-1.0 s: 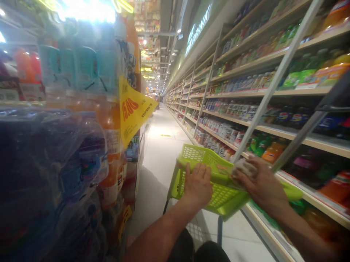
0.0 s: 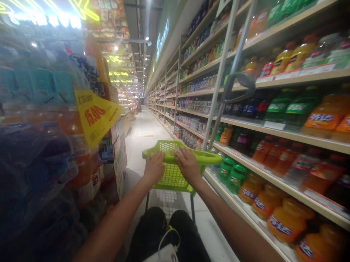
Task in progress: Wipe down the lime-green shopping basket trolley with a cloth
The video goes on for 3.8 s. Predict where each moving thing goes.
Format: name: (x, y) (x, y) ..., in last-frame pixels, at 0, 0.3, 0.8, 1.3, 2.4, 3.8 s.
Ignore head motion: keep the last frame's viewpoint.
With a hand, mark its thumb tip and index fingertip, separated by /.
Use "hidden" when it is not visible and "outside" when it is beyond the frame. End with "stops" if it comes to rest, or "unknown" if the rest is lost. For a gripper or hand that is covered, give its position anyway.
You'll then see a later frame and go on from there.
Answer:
small whitish cloth: (178, 152) (207, 153) (202, 152) (201, 153) hidden hidden
left hand: (164, 165)/(165, 153) (163, 165)/(165, 153) (159, 165)/(162, 153) (157, 166)/(159, 153) (156, 170)/(156, 153) (153, 170)/(153, 155)
right hand: (177, 158)/(174, 153) (204, 156)/(201, 151) (199, 157)/(196, 151) (200, 156)/(195, 152) (178, 158)/(175, 151) (185, 157)/(182, 151)

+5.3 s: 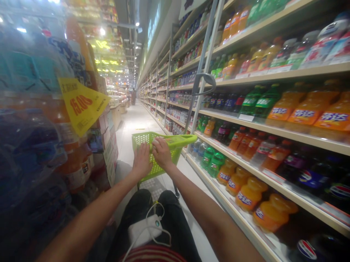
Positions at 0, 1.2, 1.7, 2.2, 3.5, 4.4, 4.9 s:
small whitish cloth: hidden hidden hidden (175, 146) (174, 144) (177, 145) (167, 150)
left hand: (150, 162)/(149, 145) (161, 160)/(157, 144) (167, 161)/(165, 146) (166, 163)/(164, 147) (160, 162)/(158, 149) (156, 165)/(155, 152) (147, 167)/(146, 154)
right hand: (155, 147)/(153, 143) (167, 142)/(163, 141) (169, 146)/(165, 143) (174, 147)/(171, 143) (173, 148)/(170, 143) (176, 148)/(174, 145) (166, 152)/(164, 149)

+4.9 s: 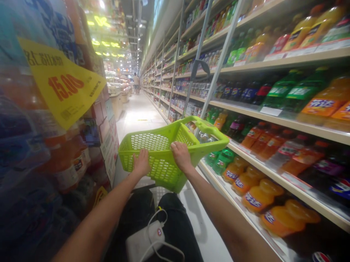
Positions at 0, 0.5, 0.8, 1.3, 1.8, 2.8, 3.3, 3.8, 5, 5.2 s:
small whitish cloth: (173, 146) hidden hidden hidden hidden hidden hidden (180, 141) (214, 136) (219, 137)
left hand: (149, 165)/(148, 150) (142, 164)/(140, 150) (131, 161)/(130, 150) (124, 162)/(122, 150) (122, 160)/(120, 148) (145, 160)/(145, 148) (155, 162)/(156, 149) (171, 162)/(172, 148) (189, 164)/(191, 148) (188, 164)/(191, 148)
right hand: (172, 149)/(169, 145) (159, 151)/(158, 147) (154, 151)/(153, 147) (134, 152)/(133, 149) (127, 152)/(126, 149) (151, 150)/(150, 146) (167, 150)/(165, 145) (180, 148)/(177, 143) (214, 142)/(208, 136) (218, 142)/(212, 136)

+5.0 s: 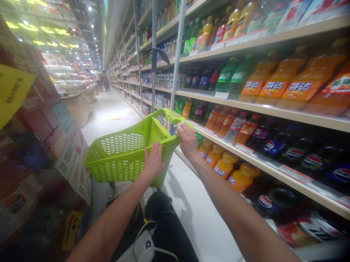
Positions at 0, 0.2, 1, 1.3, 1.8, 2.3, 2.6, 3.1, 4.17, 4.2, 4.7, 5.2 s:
small whitish cloth: (180, 128) (184, 128) (177, 131) (175, 131) (178, 132) (165, 162) (178, 139) (160, 165) hidden hidden hidden hidden
left hand: (162, 161)/(162, 144) (162, 162)/(162, 144) (157, 161)/(156, 144) (148, 163)/(146, 147) (150, 165)/(149, 148) (154, 172)/(154, 155) (155, 171)/(155, 154) (150, 172)/(151, 156) (158, 176)/(161, 173) (158, 175)/(161, 171) (157, 171)/(160, 163) (149, 175)/(152, 162)
right hand: (180, 134)/(175, 129) (184, 133)/(178, 128) (175, 135)/(172, 128) (172, 138)/(171, 128) (178, 139)/(173, 134) (166, 167)/(161, 163) (172, 153)/(166, 148) (164, 173)/(155, 166) (163, 168)/(156, 162) (164, 167)/(157, 161) (167, 154)/(161, 148) (168, 151)/(161, 144)

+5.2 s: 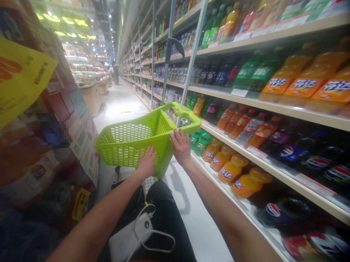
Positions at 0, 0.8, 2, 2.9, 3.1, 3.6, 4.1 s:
left hand: (153, 164)/(157, 152) (148, 164)/(151, 150) (126, 168)/(128, 154) (111, 172)/(113, 159) (105, 175)/(106, 162) (96, 176)/(95, 162) unknown
right hand: (173, 143)/(168, 136) (159, 147)/(153, 141) (135, 157)/(127, 152) (119, 162)/(113, 159) (113, 164)/(107, 161) (103, 165)/(99, 163) (115, 158)/(109, 154)

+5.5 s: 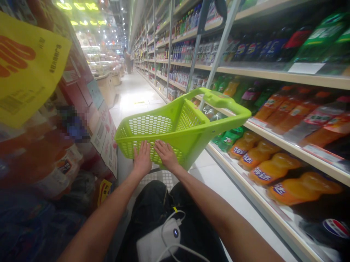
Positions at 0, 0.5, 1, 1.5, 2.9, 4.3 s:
left hand: (148, 160)/(149, 144) (155, 157)/(157, 141) (162, 157)/(164, 141) (171, 157)/(175, 141) (188, 153)/(194, 137) (166, 149)/(167, 132)
right hand: (160, 153)/(153, 148) (170, 147)/(163, 140) (178, 153)/(170, 148) (187, 154)/(178, 149) (206, 145)/(197, 137) (218, 122)/(211, 109)

